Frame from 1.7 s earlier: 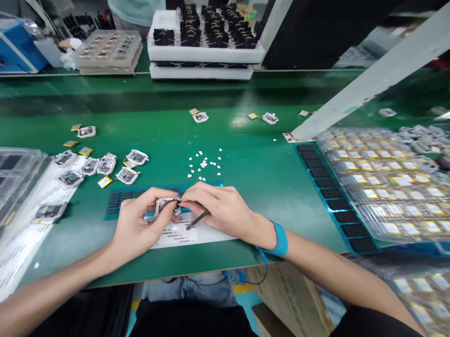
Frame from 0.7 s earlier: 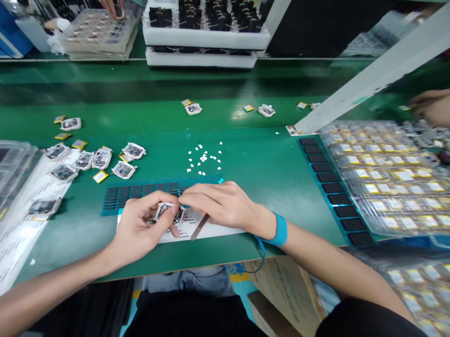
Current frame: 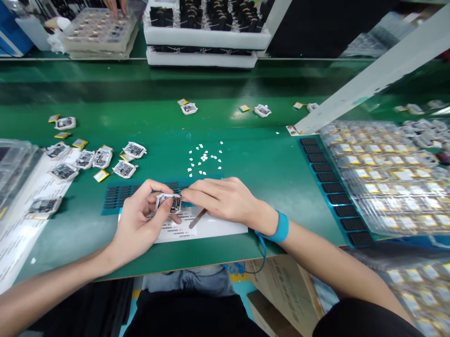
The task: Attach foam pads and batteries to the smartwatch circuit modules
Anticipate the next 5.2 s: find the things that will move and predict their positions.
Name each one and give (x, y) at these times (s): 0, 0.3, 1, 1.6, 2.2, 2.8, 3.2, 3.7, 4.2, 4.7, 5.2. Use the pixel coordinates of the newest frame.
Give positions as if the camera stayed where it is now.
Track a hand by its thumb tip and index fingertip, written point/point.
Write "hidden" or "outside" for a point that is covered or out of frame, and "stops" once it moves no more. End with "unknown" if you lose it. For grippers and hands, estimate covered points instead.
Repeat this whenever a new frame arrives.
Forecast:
metal tweezers: (198, 218) (194, 227) (200, 199) (222, 192) (213, 189) (207, 177) (205, 181) (202, 186) (212, 176) stops
white smartwatch module with battery: (168, 203) (171, 206) (175, 211) (186, 239) (191, 226) (190, 223) (179, 224) (180, 223) (185, 211) (189, 214) (187, 216)
left hand: (204, 196)/(201, 193) (206, 199)/(201, 198) (204, 209)/(206, 207) (215, 238)/(219, 232) (214, 229)/(221, 222) (214, 228)/(220, 225) (213, 225)/(220, 222) (212, 225)/(219, 223) (211, 217)/(222, 206) (212, 223)/(229, 200) (213, 224)/(231, 203)
right hand: (222, 191)/(215, 192) (219, 198)/(209, 192) (205, 209)/(210, 206) (235, 167)/(226, 203) (219, 174)/(228, 207) (216, 179)/(228, 196) (216, 183)/(226, 202) (212, 187)/(224, 206) (223, 173)/(225, 188) (220, 178)/(224, 192) (218, 179)/(222, 193)

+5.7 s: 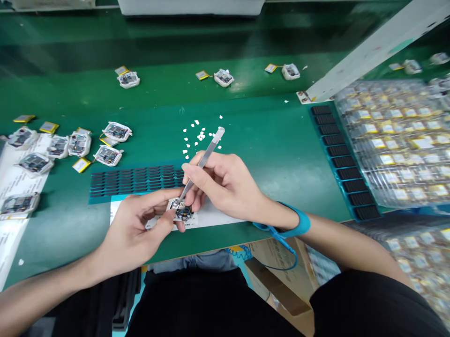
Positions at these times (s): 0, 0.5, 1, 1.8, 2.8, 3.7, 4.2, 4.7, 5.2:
metal tweezers: (200, 165) (222, 134) (207, 164) (208, 169) (196, 228) (206, 228) (200, 215) (190, 229) (191, 234)
white smartwatch module with battery: (179, 210) (163, 182) (177, 189) (91, 138) (139, 175) (141, 168) (135, 163) hidden hidden
left hand: (209, 207)/(228, 194) (191, 180)/(193, 162) (202, 189)/(211, 182) (142, 142)/(148, 145) (187, 166)/(172, 175) (185, 165)/(177, 143) (189, 164)/(176, 142) (97, 84)/(88, 81) (110, 93)/(89, 87)
right hand: (210, 172)/(217, 184) (231, 141)/(231, 157) (216, 160)/(230, 177) (224, 163)/(210, 153) (206, 206)/(197, 196) (209, 207)/(198, 196) (208, 199)/(200, 185) (201, 213)/(194, 198) (201, 217)/(196, 203)

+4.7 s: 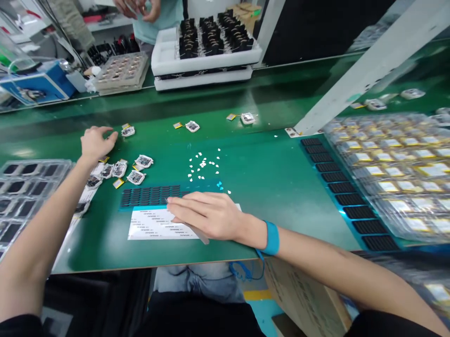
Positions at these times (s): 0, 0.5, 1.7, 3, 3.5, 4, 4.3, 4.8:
metal tweezers: (194, 229) (194, 232) (204, 218) (201, 211) (205, 201) (207, 186) (198, 206) (195, 224)
white smartwatch module with battery: (128, 131) (120, 134) (178, 200) (182, 203) (180, 208) (182, 205) (180, 202) (182, 207)
left hand: (150, 131)/(145, 129) (156, 135)/(146, 132) (207, 201)/(216, 182) (205, 202)/(214, 189) (209, 199)/(210, 207) (210, 200)/(212, 194) (209, 200)/(210, 189) (205, 205)/(204, 202)
right hand: (203, 219)/(200, 207) (203, 221)/(200, 209) (212, 200)/(211, 191) (216, 202)/(213, 198) (215, 198)/(212, 194) (237, 176)/(221, 174) (224, 187)/(209, 183) (217, 206)/(212, 195)

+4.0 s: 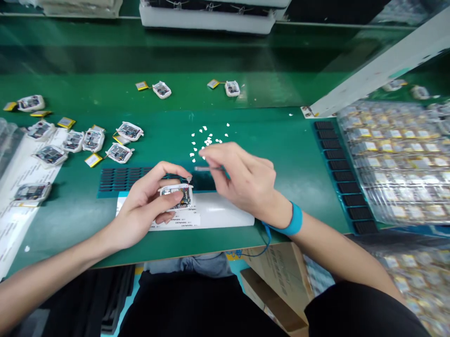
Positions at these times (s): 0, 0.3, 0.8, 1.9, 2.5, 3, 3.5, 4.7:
metal tweezers: (208, 168) (198, 196) (195, 218) (215, 178) (211, 182) (225, 159) (224, 162) (218, 166)
white smartwatch module with battery: (176, 196) (174, 192) (177, 197) hidden (177, 212) (181, 206) (184, 203) (186, 209)
left hand: (215, 188)/(216, 179) (212, 187)/(213, 174) (205, 192)/(205, 189) (210, 218)/(223, 219) (210, 213)/(223, 218) (218, 212)/(222, 210) (221, 210)/(230, 200) (220, 213)/(229, 211)
right hand: (249, 157)/(228, 154) (232, 171)/(213, 166) (222, 195)/(214, 180) (222, 178)/(233, 204) (223, 198)/(237, 212) (237, 160)/(232, 175) (231, 164)/(230, 177) (227, 175)/(225, 183)

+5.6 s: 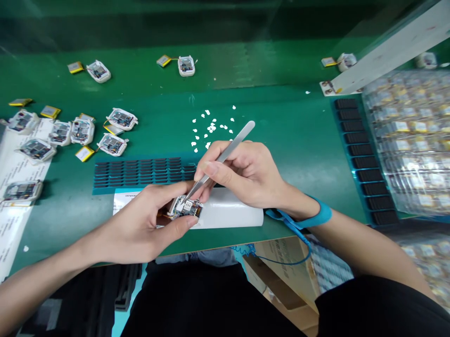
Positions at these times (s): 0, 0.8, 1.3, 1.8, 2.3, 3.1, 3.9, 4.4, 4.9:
metal tweezers: (219, 160) (217, 153) (214, 162) (232, 157) (216, 221) (210, 231) (221, 216) (203, 220) (201, 228)
white smartwatch module with battery: (186, 209) (178, 174) (180, 185) (163, 176) (121, 154) (143, 165) (126, 156) outside outside
white smartwatch module with battery: (98, 71) (98, 71) (98, 71) (98, 71) (98, 71) (98, 71) (98, 71) (17, 69) outside
left hand: (224, 212)/(233, 211) (208, 172)/(213, 168) (210, 184)/(215, 184) unknown
right hand: (229, 167)/(229, 178) (230, 163)/(229, 165) (230, 166)/(224, 164) (241, 155)/(229, 144) (222, 201)/(214, 185) (215, 206)/(209, 192) (223, 190)/(209, 179) (221, 196)/(208, 184) (217, 202)/(211, 193)

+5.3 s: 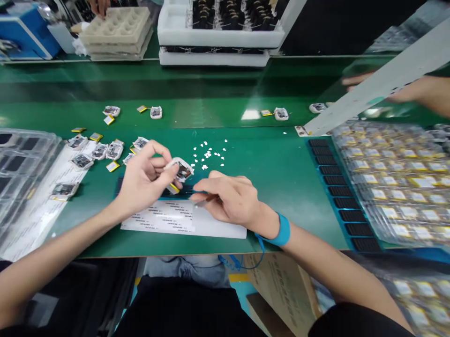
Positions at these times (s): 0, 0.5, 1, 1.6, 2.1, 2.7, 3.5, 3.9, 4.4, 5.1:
metal tweezers: (205, 200) (201, 193) (201, 202) (208, 184) (211, 206) (200, 194) (196, 213) (206, 182) (222, 179) (210, 193)
white smartwatch module with battery: (180, 169) (180, 182) (180, 182) (180, 189) (181, 192) (182, 189) (181, 195) (187, 197) (184, 211) (182, 208)
left hand: (214, 162)/(195, 159) (210, 176)/(205, 170) (208, 186)/(214, 170) (215, 190)/(218, 185) (213, 194)/(217, 191) (215, 189)/(212, 182) (207, 196)/(202, 195) (208, 200)/(204, 197) (212, 215)/(218, 217) (214, 212)/(216, 216)
right hand: (225, 188)/(222, 184) (223, 181)/(222, 181) (221, 185)/(214, 178) (221, 182)/(220, 179) (230, 185)/(219, 184) (231, 176)/(217, 173) (219, 195)/(212, 184) (209, 193)/(220, 195) (228, 173)/(236, 200) (220, 201)/(230, 219)

